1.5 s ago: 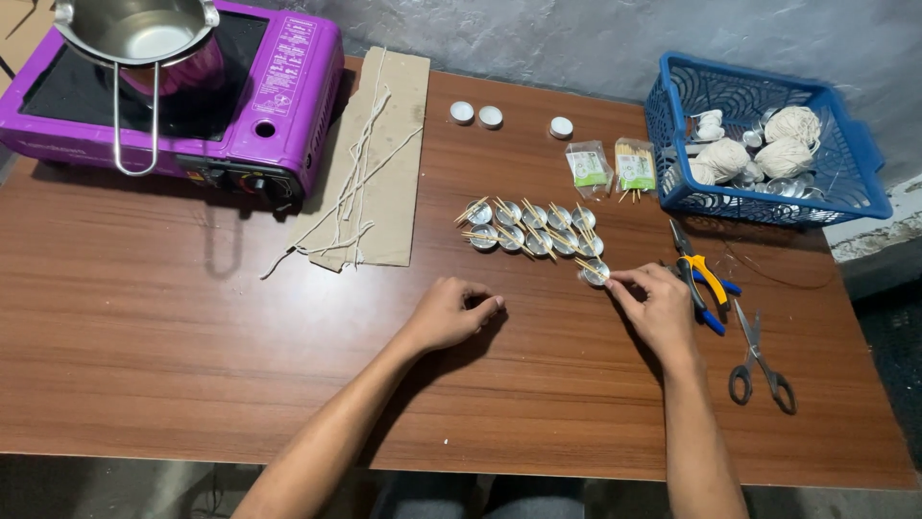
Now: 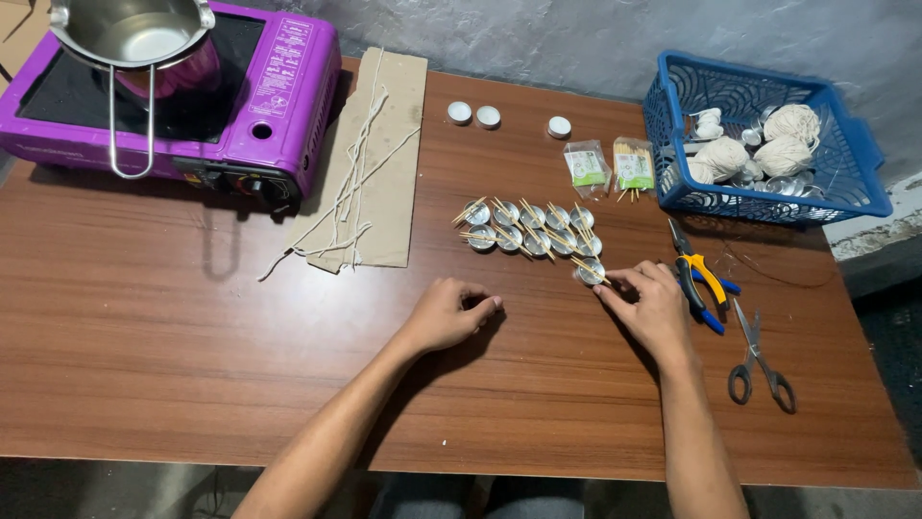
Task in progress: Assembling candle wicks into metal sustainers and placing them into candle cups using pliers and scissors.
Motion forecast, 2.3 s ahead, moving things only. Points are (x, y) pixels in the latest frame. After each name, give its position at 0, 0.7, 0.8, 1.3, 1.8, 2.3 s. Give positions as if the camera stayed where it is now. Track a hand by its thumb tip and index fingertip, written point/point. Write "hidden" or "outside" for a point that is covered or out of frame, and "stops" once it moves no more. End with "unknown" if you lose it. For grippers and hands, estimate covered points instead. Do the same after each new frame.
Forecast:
left hand: (495, 301)/(498, 307) (483, 293)/(474, 332) (475, 297)/(466, 330) (491, 297)/(481, 336) (486, 294)/(486, 306) (484, 289)/(482, 296)
right hand: (602, 290)/(609, 279) (614, 286)/(625, 277) (614, 293)/(625, 287) (730, 363)/(727, 358) (762, 413)/(778, 401) (741, 386)/(782, 396)

